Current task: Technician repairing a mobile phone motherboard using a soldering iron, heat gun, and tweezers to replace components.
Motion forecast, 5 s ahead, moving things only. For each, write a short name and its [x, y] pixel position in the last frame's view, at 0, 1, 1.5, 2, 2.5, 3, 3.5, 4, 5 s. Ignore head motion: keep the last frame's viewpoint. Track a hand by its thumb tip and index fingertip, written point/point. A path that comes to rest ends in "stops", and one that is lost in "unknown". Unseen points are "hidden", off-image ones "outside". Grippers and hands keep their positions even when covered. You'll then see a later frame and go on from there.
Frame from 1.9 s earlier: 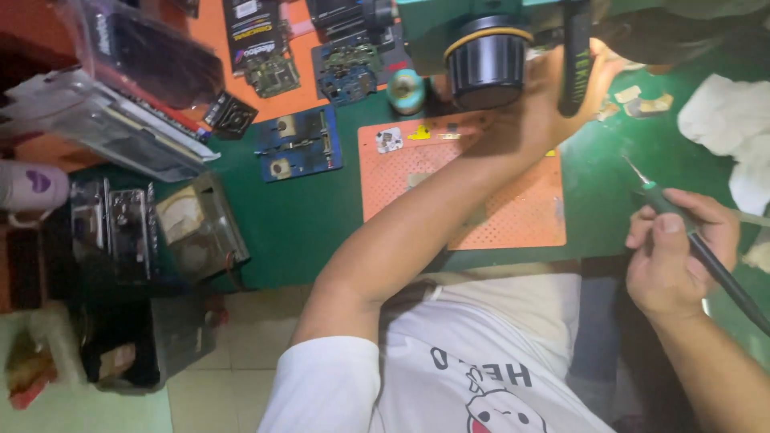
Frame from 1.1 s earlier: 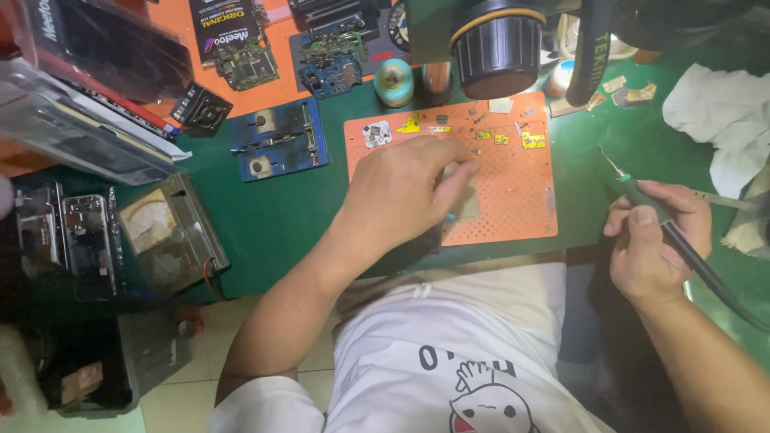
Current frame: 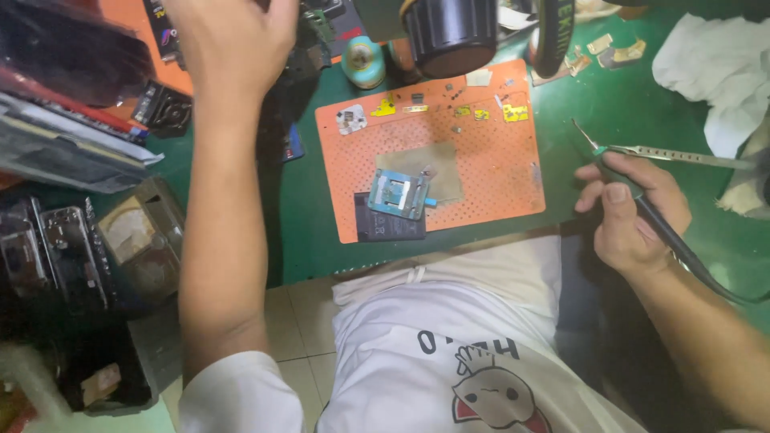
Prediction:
soldering iron with green and black handle: [635, 200] [592, 230] [598, 222] [574, 221] stops
blue and yellow solder wire spool: hidden [511, 228] [472, 227] [468, 205] hidden hidden hidden hidden hidden
right hand: [617, 185]/[611, 158] [539, 233]/[552, 216] [556, 225]/[570, 205] [541, 210]/[546, 189] [531, 208]/[531, 193] stops

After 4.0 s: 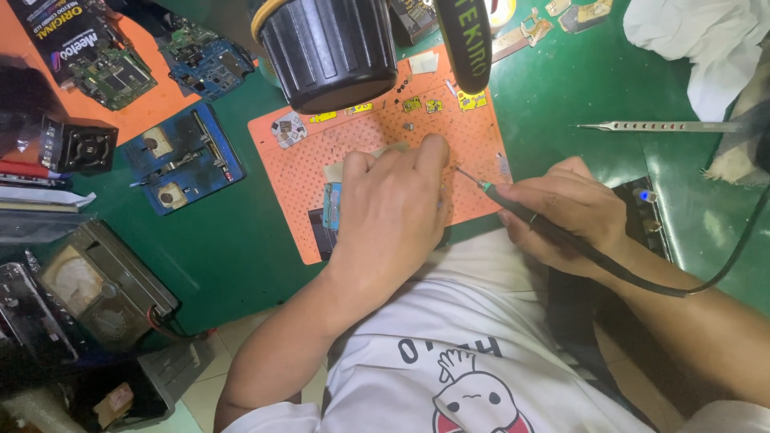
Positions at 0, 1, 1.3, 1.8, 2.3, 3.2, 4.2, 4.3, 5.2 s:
blue and yellow solder wire spool: hidden hidden hidden hidden hidden hidden [316, 215] [268, 224] [203, 233]
left hand: [425, 192]/[430, 178] [426, 178]/[432, 179] [438, 166]/[436, 175] [444, 170]/[440, 171] [431, 187]/[426, 169] [444, 177]/[442, 162] [349, 212]/[314, 189] [287, 226]/[255, 206] [223, 226]/[178, 223]
right hand: [503, 210]/[500, 193] [502, 208]/[499, 191] [502, 209]/[499, 191] [503, 211]/[501, 193] [504, 222]/[505, 206] [506, 214]/[494, 214] [502, 208]/[497, 199] [502, 209]/[498, 193] [499, 210]/[499, 193]

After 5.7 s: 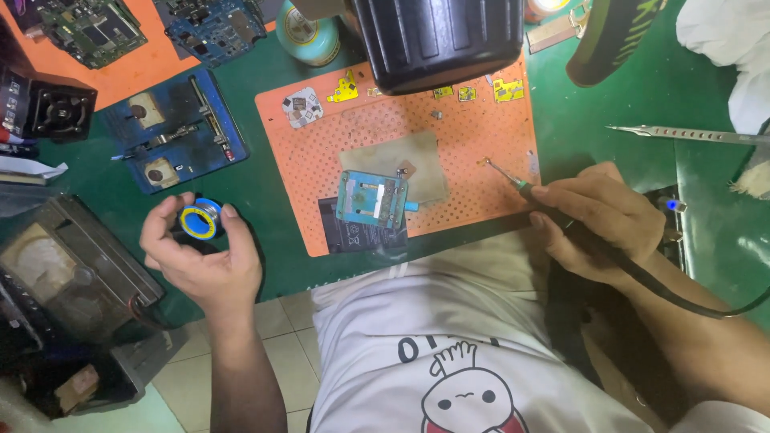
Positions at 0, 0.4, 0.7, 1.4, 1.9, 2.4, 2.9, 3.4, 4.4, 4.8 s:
soldering iron with green and black handle: [570, 225] [567, 228] [563, 225] [617, 222] [601, 221] [574, 217] [576, 220] [624, 220] [610, 228] [612, 227]
left hand: [224, 213]/[173, 204] [226, 214]/[176, 205] [228, 215]/[178, 202] [224, 225]/[180, 202] [226, 225]/[181, 201] [223, 223]/[179, 202] [220, 224]/[174, 206] [220, 224]/[177, 203] [220, 231]/[177, 202] [219, 231]/[175, 202]
right hand: [536, 214]/[542, 194] [531, 217]/[536, 199] [526, 213]/[528, 197] [574, 215]/[582, 197] [560, 214]/[567, 195] [537, 205]/[540, 188] [540, 210]/[543, 191] [585, 217]/[602, 190] [571, 223]/[583, 203] [573, 225]/[585, 204]

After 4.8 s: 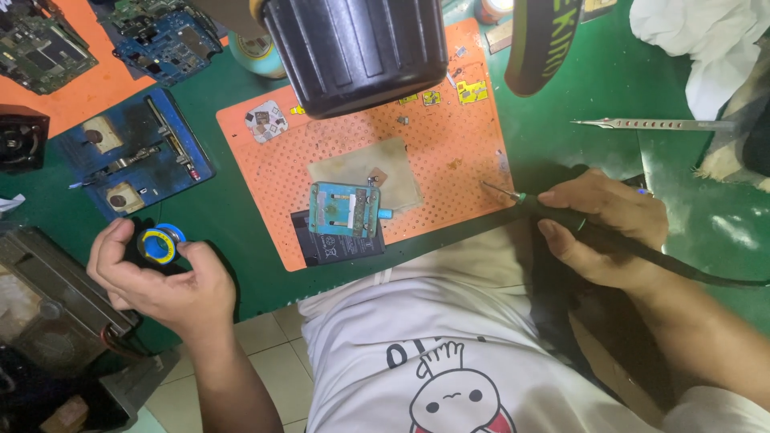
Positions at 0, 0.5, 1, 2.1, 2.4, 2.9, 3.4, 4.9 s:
soldering iron with green and black handle: [579, 223] [545, 219] [551, 216] [613, 219] [608, 220] [608, 222] [602, 224] [587, 217]
blue and yellow solder wire spool: [160, 243] [160, 243] [162, 245] [160, 246] [161, 245] [162, 245] [162, 245] [143, 251]
left hand: [183, 256]/[131, 230] [184, 254]/[129, 230] [181, 255]/[130, 230] [180, 256]/[134, 233] [180, 255]/[135, 231] [181, 255]/[137, 230] [182, 256]/[137, 232] [153, 253]/[127, 230]
right hand: [542, 223]/[551, 201] [510, 219]/[516, 193] [517, 213]/[525, 188] [576, 213]/[580, 200] [573, 213]/[576, 199] [571, 217]/[573, 204] [567, 221]/[568, 205] [551, 212]/[555, 193]

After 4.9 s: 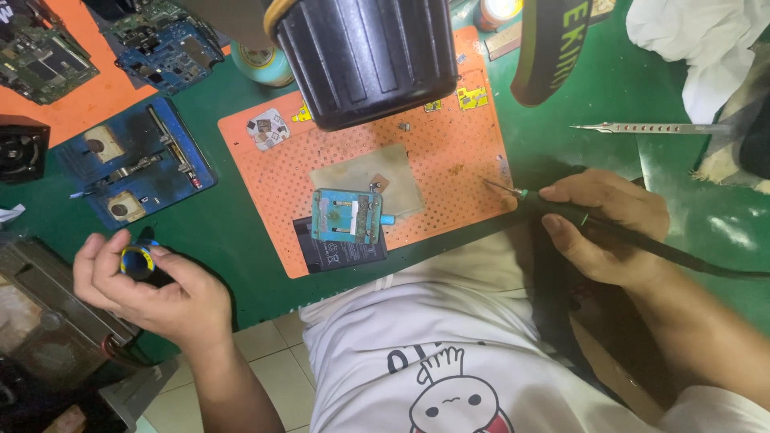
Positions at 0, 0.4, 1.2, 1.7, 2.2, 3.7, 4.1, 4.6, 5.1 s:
soldering iron with green and black handle: [582, 219] [581, 215] [542, 217] [539, 223] [541, 216] [541, 221] [545, 218] [541, 219] [548, 212]
left hand: [150, 261]/[124, 238] [161, 256]/[122, 241] stops
right hand: [547, 215]/[551, 196] [546, 212]/[551, 192] [509, 221]/[517, 191] [516, 221]/[507, 211] [508, 219]/[516, 192] [516, 219]/[513, 214] [514, 216]/[517, 206] [511, 216]/[512, 210] [519, 216]/[527, 189]

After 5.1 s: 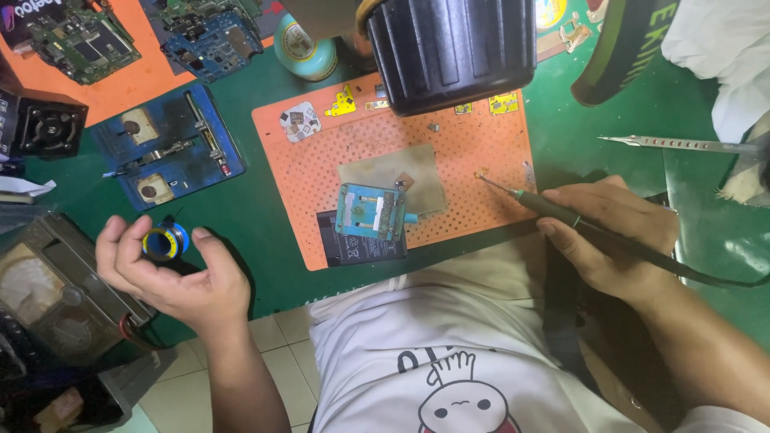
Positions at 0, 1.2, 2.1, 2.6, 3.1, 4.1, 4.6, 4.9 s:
soldering iron with green and black handle: [574, 220] [571, 219] [559, 240] [633, 214] [639, 211] [642, 198] [690, 195] [683, 204]
blue and yellow solder wire spool: [165, 242] [162, 244] [164, 243] [163, 244] [162, 241] [161, 245] [160, 268] [160, 268]
left hand: [194, 237]/[148, 223] [192, 239]/[145, 225] [192, 238]/[145, 224] [190, 239]/[146, 225] [167, 250]/[148, 223] [173, 260]/[145, 225] [397, 241]/[395, 205] [592, 72]/[608, 4]
right hand: [544, 223]/[554, 196] [545, 221]/[552, 195] [534, 233]/[534, 221] [618, 218]/[608, 196] [630, 215]/[615, 194] [633, 199]/[618, 184] [691, 200]/[682, 167] [675, 204]/[672, 170]

